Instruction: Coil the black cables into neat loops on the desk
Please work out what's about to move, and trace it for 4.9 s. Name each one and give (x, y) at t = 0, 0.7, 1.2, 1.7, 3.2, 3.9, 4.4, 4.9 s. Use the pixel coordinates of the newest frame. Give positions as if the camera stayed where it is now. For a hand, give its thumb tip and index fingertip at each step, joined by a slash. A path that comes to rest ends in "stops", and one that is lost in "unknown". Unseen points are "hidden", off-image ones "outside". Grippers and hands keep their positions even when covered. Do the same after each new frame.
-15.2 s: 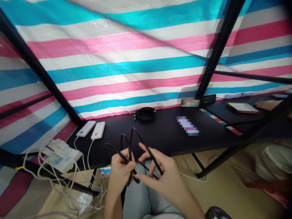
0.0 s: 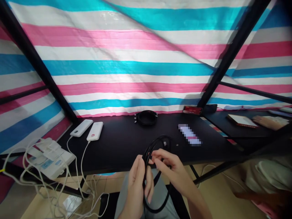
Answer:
black cable: (156, 172) (149, 152) (158, 160) (152, 151) (161, 162) (153, 151) (154, 155) (159, 150)
left hand: (143, 158)/(154, 161) (112, 152)/(114, 149) (133, 164)/(127, 154) (110, 150)/(109, 138) (174, 189)/(174, 198) (154, 177)/(144, 179) (137, 153)/(143, 156) (141, 154)/(147, 150)
right hand: (153, 160)/(148, 156) (194, 143)/(185, 135) (202, 157)/(197, 144) (244, 181)/(200, 139) (165, 172)/(168, 138) (157, 156)/(161, 134) (166, 151)/(167, 133) (172, 151)/(176, 133)

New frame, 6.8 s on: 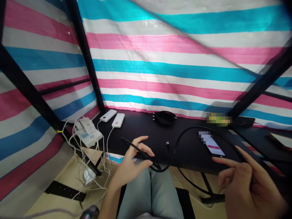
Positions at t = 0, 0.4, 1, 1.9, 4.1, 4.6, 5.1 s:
black cable: (178, 155) (158, 151) (183, 149) (159, 143) (195, 142) (176, 152) (182, 154)
left hand: (150, 158)/(147, 137) (139, 139)/(136, 137) (131, 133)/(131, 130) (169, 144)/(172, 149) (180, 127)/(177, 139) (185, 142)/(180, 146) unknown
right hand: (239, 161)/(234, 146) (209, 159)/(197, 147) (289, 167)/(276, 153) (176, 144)/(170, 133) (211, 139)/(205, 138) unknown

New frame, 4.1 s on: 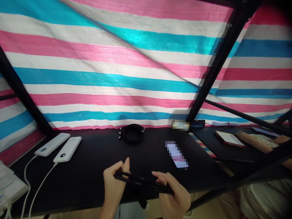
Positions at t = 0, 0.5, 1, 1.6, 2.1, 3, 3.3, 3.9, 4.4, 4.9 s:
black cable: (144, 184) (128, 199) outside outside outside outside outside outside (138, 174) (137, 166)
left hand: (130, 159)/(127, 179) (139, 177)/(137, 182) unknown

